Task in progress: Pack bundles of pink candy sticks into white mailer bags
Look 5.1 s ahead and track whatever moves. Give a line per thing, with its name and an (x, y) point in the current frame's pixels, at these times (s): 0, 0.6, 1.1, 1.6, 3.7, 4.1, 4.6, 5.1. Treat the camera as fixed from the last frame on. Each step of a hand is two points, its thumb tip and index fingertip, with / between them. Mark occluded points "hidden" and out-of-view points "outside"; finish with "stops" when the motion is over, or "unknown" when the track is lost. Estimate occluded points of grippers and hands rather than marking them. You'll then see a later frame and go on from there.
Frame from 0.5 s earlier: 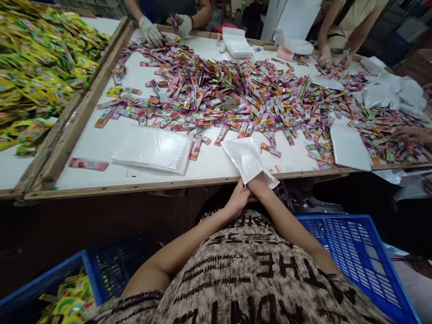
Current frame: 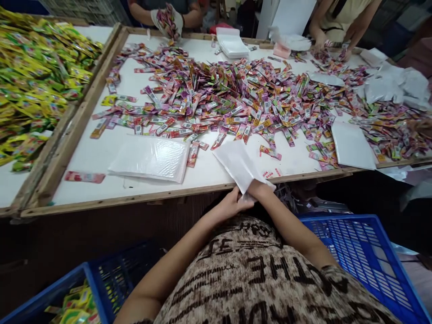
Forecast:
bundle of pink candy sticks: hidden hidden hidden hidden hidden hidden (308, 127) (317, 115)
left hand: (250, 206)/(250, 190) (253, 165)/(260, 156) (237, 197)/(253, 181) (244, 192)/(253, 187) (236, 173)/(234, 175) stops

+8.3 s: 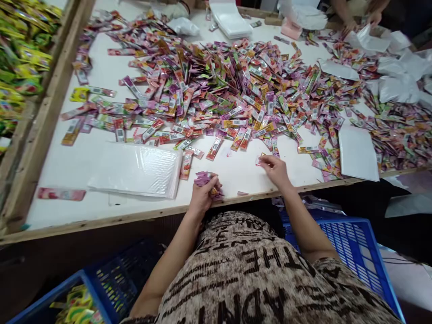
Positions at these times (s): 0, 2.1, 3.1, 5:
bundle of pink candy sticks: (208, 183) (194, 188) (195, 187) (150, 197)
left hand: (218, 177)/(215, 177) (203, 184)/(199, 182) (202, 183)/(199, 181) (161, 190)/(141, 190)
right hand: (259, 167)/(256, 162) (263, 115)/(268, 115) (238, 144)/(237, 145) (164, 136)/(161, 136)

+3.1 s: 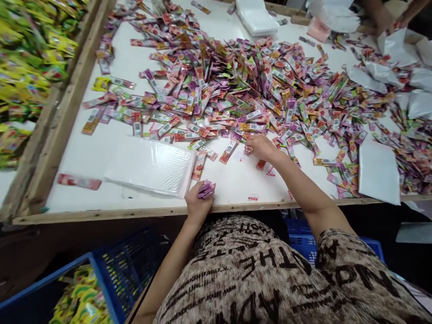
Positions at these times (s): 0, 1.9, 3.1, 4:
bundle of pink candy sticks: (206, 190) (161, 196) (163, 193) (171, 183)
left hand: (213, 187)/(210, 184) (173, 189)/(153, 188) (174, 188)/(154, 187) (187, 181)/(178, 177)
right hand: (252, 149)/(252, 150) (179, 134)/(176, 133) (198, 135)/(197, 133) (221, 141)/(224, 134)

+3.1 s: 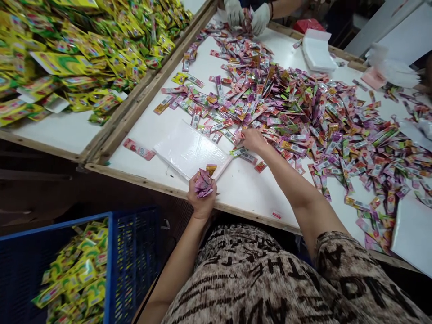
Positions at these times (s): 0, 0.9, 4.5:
bundle of pink candy sticks: (205, 182) (214, 175) (221, 184)
left hand: (214, 181)/(199, 174) (229, 179)/(220, 172) (229, 184)/(220, 176)
right hand: (243, 141)/(244, 138) (271, 152)/(273, 147) (284, 178)/(277, 177)

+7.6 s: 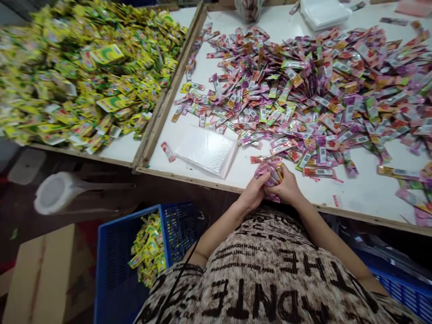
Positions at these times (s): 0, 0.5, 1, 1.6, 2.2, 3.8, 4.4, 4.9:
white bubble mailer bag: (205, 149) (202, 148) (249, 149) (269, 149) (305, 133) (301, 178) (293, 178) (294, 192)
bundle of pink candy sticks: (270, 175) (286, 176) (358, 171) (296, 183) (305, 188) hidden hidden hidden
left hand: (268, 173)/(272, 165) (233, 160)/(232, 156) (263, 166)/(263, 158) (299, 168)/(302, 168) (305, 173)/(309, 169) (297, 219)/(300, 200) (301, 225)/(301, 211) (301, 192)/(307, 192)
right hand: (262, 187)/(268, 168) (283, 171)/(284, 168) (331, 171)/(334, 163) (299, 180)/(298, 173) (301, 177)/(303, 172) (291, 201)/(291, 198) (296, 207)/(294, 197) unknown

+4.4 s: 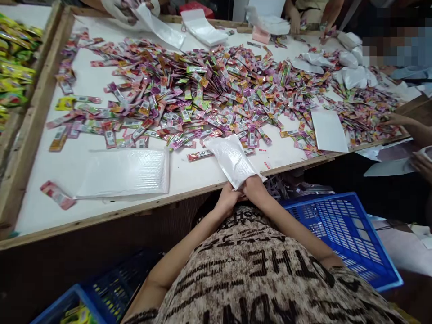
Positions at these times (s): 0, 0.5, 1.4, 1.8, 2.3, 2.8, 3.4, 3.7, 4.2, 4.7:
white bubble mailer bag: (234, 160) (238, 170) (234, 168) (235, 171) (235, 166) (233, 174) (240, 167) (244, 166) (243, 162) (240, 157)
left hand: (251, 193)/(248, 183) (238, 165)/(243, 164) (236, 189)/(243, 185) (231, 188)/(242, 186) (240, 168)/(241, 154) (242, 157)/(244, 141) (249, 153)/(249, 139) (237, 191)/(248, 181) (241, 192)/(247, 190) (230, 168)/(224, 180)

